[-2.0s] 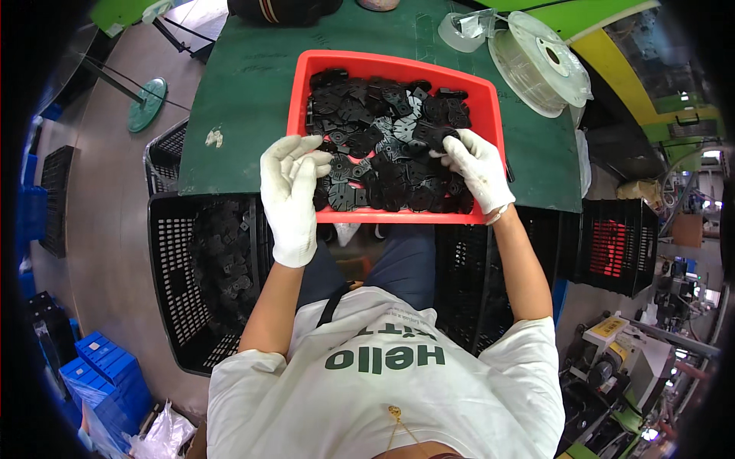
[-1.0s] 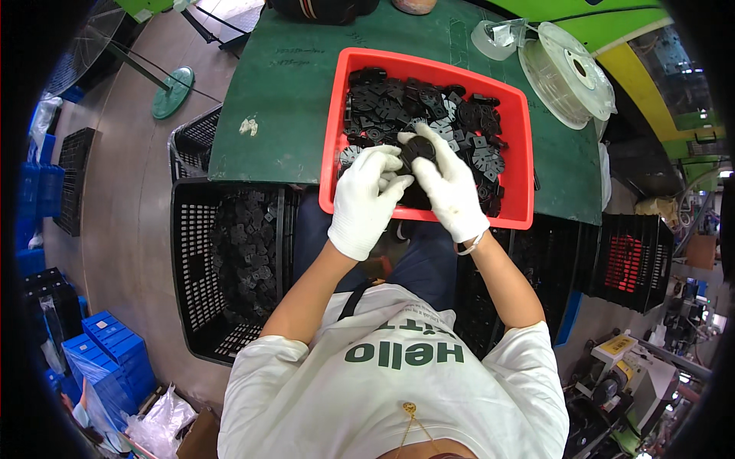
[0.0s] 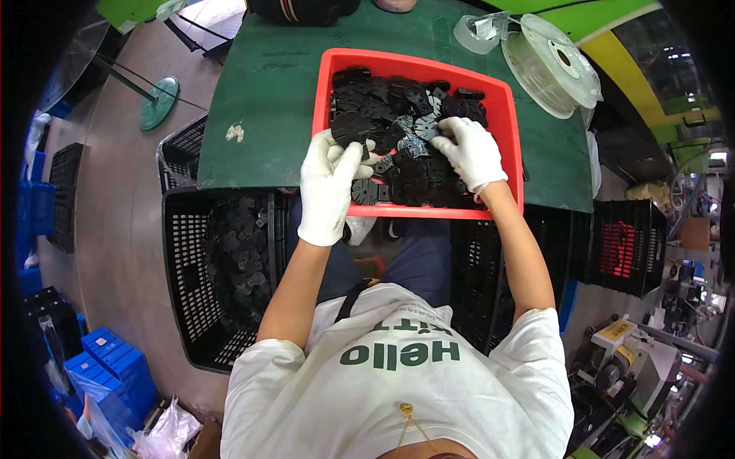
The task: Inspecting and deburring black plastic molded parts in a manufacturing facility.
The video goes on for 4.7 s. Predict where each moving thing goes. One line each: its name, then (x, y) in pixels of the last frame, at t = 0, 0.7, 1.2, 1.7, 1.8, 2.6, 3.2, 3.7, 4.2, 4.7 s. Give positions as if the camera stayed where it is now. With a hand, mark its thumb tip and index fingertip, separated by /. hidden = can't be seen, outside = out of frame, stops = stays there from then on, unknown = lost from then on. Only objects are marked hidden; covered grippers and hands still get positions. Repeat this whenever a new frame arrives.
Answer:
black plastic molded part: (350, 130) (356, 130) (358, 153) (391, 175) (363, 180) hidden hidden hidden hidden hidden
black plastic molded part: (452, 115) (375, 136) (375, 136) (407, 160) (461, 170) hidden hidden hidden hidden hidden
black plastic molded part: hidden hidden hidden hidden hidden hidden (445, 128) (521, 254) hidden hidden
left hand: (355, 144)/(353, 131) (352, 143)/(359, 124) (367, 159)/(374, 133) (390, 180)/(393, 138) (362, 185)/(365, 150) (230, 207)/(217, 192) (343, 173)/(347, 158) (349, 168)/(350, 157) (328, 156)/(331, 146) (294, 150)/(303, 137)
right hand: (436, 141)/(443, 129) (386, 155)/(376, 146) (391, 159)/(386, 140) (420, 169)/(416, 151) (464, 182)/(465, 167) (528, 184)/(529, 178) (442, 135)/(446, 115) (530, 258)/(530, 250) (572, 306)/(567, 306) (436, 177)/(433, 164)

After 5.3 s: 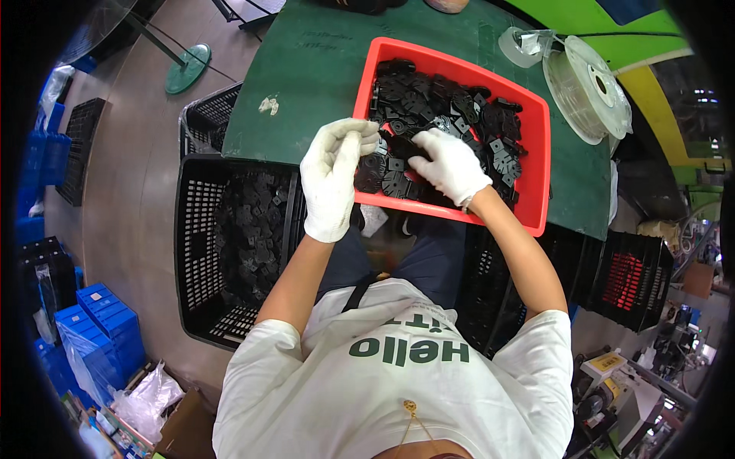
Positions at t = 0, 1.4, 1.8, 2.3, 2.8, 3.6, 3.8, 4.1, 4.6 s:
black plastic molded part: (404, 147) (337, 139) (354, 144) (380, 147) (379, 150) hidden hidden hidden hidden
black plastic molded part: hidden (438, 130) (439, 135) (414, 152) (403, 150) hidden hidden hidden hidden
black plastic molded part: hidden hidden hidden hidden hidden (405, 136) (392, 125) (413, 127) (291, 189)
left hand: (355, 133)/(363, 122) (334, 133)/(338, 124) (366, 147)/(361, 125) (391, 153)/(399, 129) (404, 173)/(401, 134) (244, 222)/(225, 209) (250, 204)/(236, 188) (280, 175)/(278, 154) (295, 187)/(299, 167)
right hand: (414, 161)/(416, 141) (436, 138)/(443, 119) (433, 141)/(434, 126) (428, 187)/(419, 172) (413, 199)/(404, 183) (402, 143)/(411, 133) (401, 139)/(407, 132) (421, 140)/(411, 147) (418, 137)/(416, 135)

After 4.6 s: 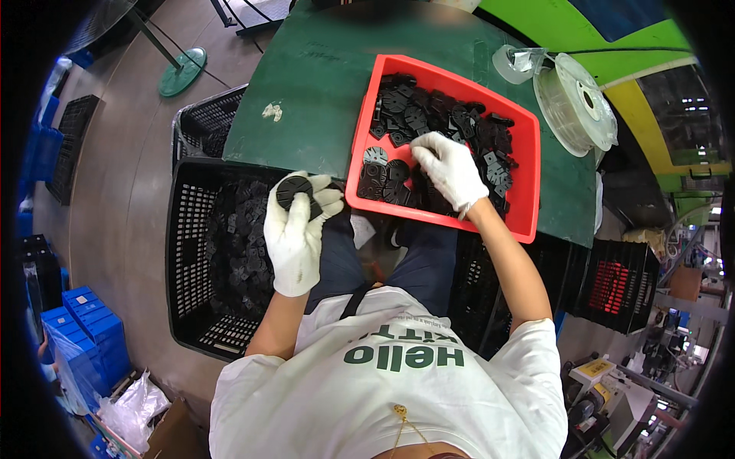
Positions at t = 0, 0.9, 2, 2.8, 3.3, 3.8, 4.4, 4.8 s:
black plastic molded part: (296, 194) (314, 199) (327, 200) (339, 190) (341, 180) stops
black plastic molded part: hidden (426, 109) (428, 127) (531, 270) hidden hidden hidden hidden
black plastic molded part: hidden hidden hidden hidden hidden (415, 102) (503, 142) (459, 144)
left hand: (300, 192)/(305, 172) (318, 198)/(321, 179) (330, 200)/(336, 182) (342, 191)/(347, 174) (346, 180)/(350, 164) (361, 189)/(359, 164) stops
right hand: (417, 149)/(414, 147) (419, 116)/(433, 101) (422, 134)/(432, 126) (524, 273)/(532, 269) (567, 230)/(569, 226) (421, 110)/(422, 91) (497, 141)/(495, 136) (454, 148)/(458, 139)

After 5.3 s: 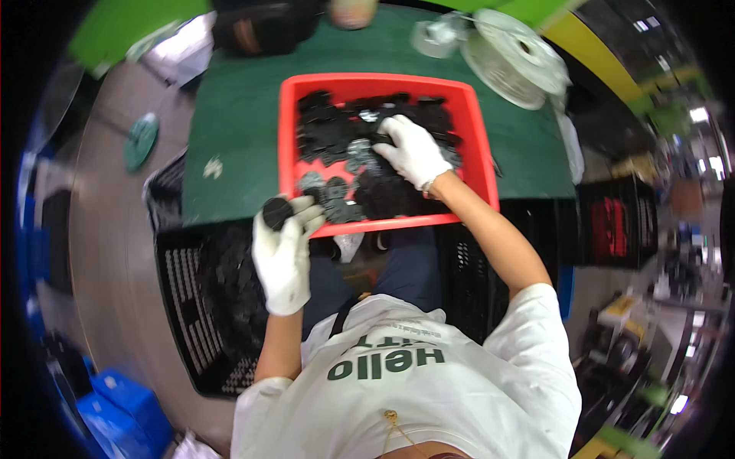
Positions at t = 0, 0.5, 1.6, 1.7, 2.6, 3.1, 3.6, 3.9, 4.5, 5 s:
black plastic molded part: (278, 212) (249, 201) (263, 209) (269, 208) (226, 248) hidden hidden hidden hidden hidden
black plastic molded part: (385, 138) (542, 288) (526, 250) (526, 250) hidden hidden hidden hidden hidden hidden
black plastic molded part: hidden hidden hidden hidden hidden (330, 177) (356, 141) (344, 171) (269, 224) (273, 222)
left hand: (292, 217)/(285, 197) (256, 198)/(252, 178) (279, 212)/(273, 197) (285, 216)/(285, 205) (227, 251)/(226, 239) (224, 293)/(221, 289) (212, 260)/(207, 253) (277, 229)/(289, 208) (271, 229)/(275, 210) (275, 231)/(277, 209)
right hand: (378, 147)/(383, 134) (545, 282)/(544, 283) (529, 259)/(531, 252) (527, 258)/(528, 253) (372, 183)/(368, 170) (332, 188)/(335, 162) (370, 141)/(364, 142) (374, 174)/(357, 156) (348, 176)/(345, 159) (347, 170)/(339, 162)

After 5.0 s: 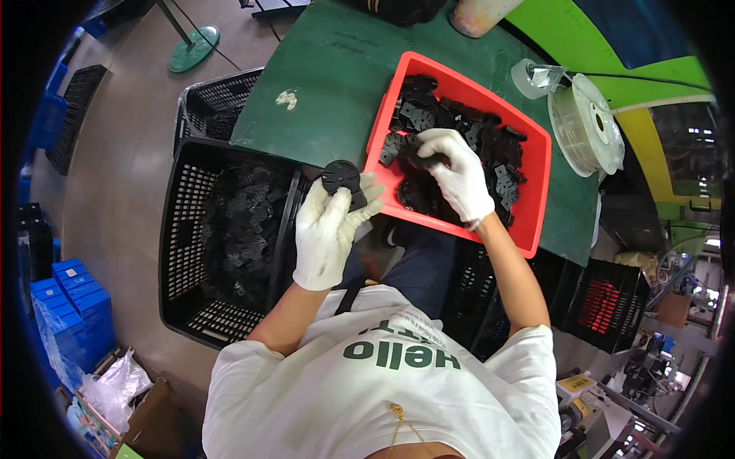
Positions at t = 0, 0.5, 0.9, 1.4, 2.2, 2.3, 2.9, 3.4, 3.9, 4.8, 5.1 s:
black plastic molded part: (342, 180) (403, 192) (404, 191) (419, 207) (305, 217) (270, 215) hidden hidden hidden hidden hidden
black plastic molded part: (423, 156) (442, 194) (435, 186) (444, 204) (510, 294) hidden hidden hidden hidden hidden hidden
black plastic molded part: hidden (393, 148) (393, 148) (393, 148) (393, 148) (393, 148) (390, 146) (383, 167) (401, 187) (378, 178) (389, 184)
left hand: (343, 190)/(350, 169) (395, 199)/(412, 179) (401, 200)/(413, 176) (418, 214)/(424, 187) (300, 218)/(301, 207) (265, 215)/(264, 205) (309, 186)/(304, 162) (378, 193)/(383, 170) (394, 195)/(400, 169) (379, 183)/(382, 168) (393, 192)/(391, 177)
right hand: (427, 162)/(425, 152) (441, 199)/(440, 192) (431, 199)/(416, 170) (444, 212)/(436, 179) (504, 299)/(517, 298) (514, 299)/(527, 299) (389, 154)/(402, 132) (374, 181)/(387, 149) (416, 182)/(410, 177) (418, 177)/(418, 168) (421, 185)/(423, 178)

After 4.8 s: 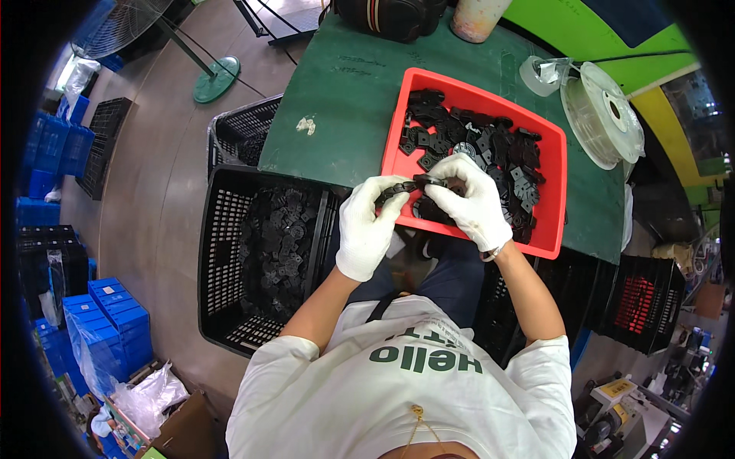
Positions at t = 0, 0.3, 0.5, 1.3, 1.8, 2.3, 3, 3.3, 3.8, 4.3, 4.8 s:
black plastic molded part: (394, 192) (403, 197) (409, 203) (368, 246) hidden hidden hidden hidden hidden hidden hidden
black plastic molded part: (432, 181) (437, 187) (441, 196) (489, 266) hidden hidden hidden hidden hidden hidden hidden
black plastic molded part: hidden hidden hidden hidden hidden hidden (479, 124) (516, 144) (564, 331) hidden hidden
black plastic molded part: hidden hidden hidden hidden hidden hidden (447, 156) (449, 159) (436, 140) (473, 163) (446, 162)
left hand: (396, 196)/(398, 182) (408, 204)/(406, 190) (412, 211)/(412, 196) (366, 253)/(370, 236) (275, 218)/(271, 203) (434, 202)/(442, 195) (455, 170)/(444, 145) (456, 180)/(443, 151) (445, 143)/(442, 134) (478, 185)/(479, 161) (451, 182)/(451, 166)
right hand: (431, 188)/(431, 179) (435, 196)/(437, 188) (436, 207)/(438, 188) (485, 274)/(490, 259) (566, 277)/(569, 274) (473, 153)/(476, 138) (486, 125)/(485, 118) (529, 148)/(525, 143) (564, 334)/(567, 333) (585, 326)/(585, 321) (509, 167)/(508, 158)

